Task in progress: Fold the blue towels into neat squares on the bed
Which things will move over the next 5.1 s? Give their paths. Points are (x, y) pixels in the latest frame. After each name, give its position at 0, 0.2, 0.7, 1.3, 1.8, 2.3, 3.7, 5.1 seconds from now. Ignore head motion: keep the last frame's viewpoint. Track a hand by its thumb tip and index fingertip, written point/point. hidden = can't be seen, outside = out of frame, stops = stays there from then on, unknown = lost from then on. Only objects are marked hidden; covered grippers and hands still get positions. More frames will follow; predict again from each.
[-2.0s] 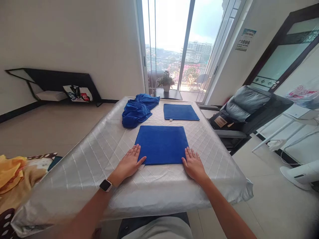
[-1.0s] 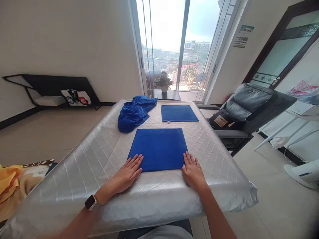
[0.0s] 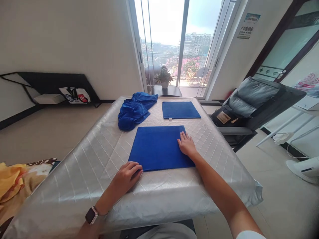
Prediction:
left hand: (141, 172)/(142, 171) (148, 168)/(147, 170) (183, 144)/(181, 136) (149, 140)/(142, 134) (149, 140)/(142, 134) (179, 141)/(176, 132) (148, 133)/(141, 128) (163, 136)/(159, 130)
right hand: (178, 140)/(180, 134) (178, 140)/(181, 134) (179, 141)/(182, 134) (179, 140)/(183, 133) (178, 132)/(181, 127) (178, 134)/(181, 128) stops

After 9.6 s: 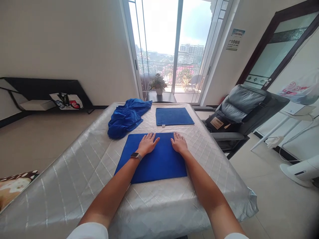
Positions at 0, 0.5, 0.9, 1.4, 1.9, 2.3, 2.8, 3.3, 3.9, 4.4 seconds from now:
left hand: (158, 139)/(155, 134) (140, 140)/(134, 135) (139, 139)/(133, 135) (141, 138)/(132, 134) (175, 139)/(172, 134) (140, 139)/(135, 135) (139, 140)/(133, 135) (152, 141)/(145, 135) (161, 139)/(157, 134) (140, 140)/(133, 135)

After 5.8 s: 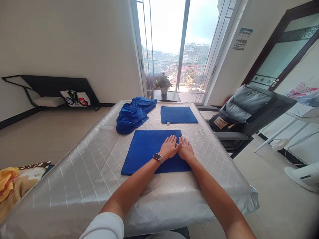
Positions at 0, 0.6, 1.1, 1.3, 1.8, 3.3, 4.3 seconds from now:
left hand: (180, 144)/(176, 137) (144, 149)/(137, 142) (173, 154)/(169, 143) (183, 157)/(181, 147) (140, 164)/(136, 152) (149, 140)/(143, 135) (148, 140)/(143, 133)
right hand: (177, 144)/(180, 137) (177, 145)/(179, 138) (179, 159)/(181, 149) (180, 159)/(181, 149) (179, 159)/(181, 150) (177, 144)/(179, 137) unknown

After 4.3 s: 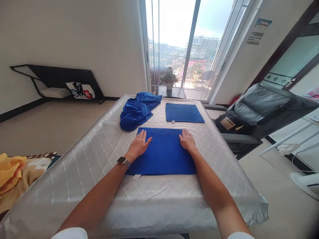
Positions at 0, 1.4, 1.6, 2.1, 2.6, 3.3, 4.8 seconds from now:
left hand: (152, 139)/(147, 132) (150, 133)/(144, 128) (150, 133)/(145, 128) (163, 134)/(157, 129) (165, 163)/(166, 151) (143, 178)/(138, 174) unknown

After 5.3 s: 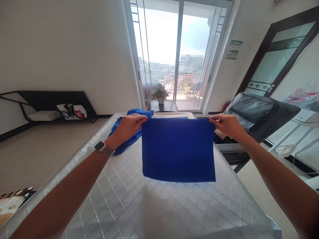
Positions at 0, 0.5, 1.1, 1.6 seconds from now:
blue towel: (178, 149) (177, 119) (176, 127) (175, 127)
left hand: (147, 118)/(148, 119) (160, 126)/(162, 126) (161, 137)/(161, 137) (166, 139)/(166, 135)
right hand: (209, 119)/(209, 120) (199, 125)/(197, 123) (197, 134)/(195, 133) (184, 137)/(184, 132)

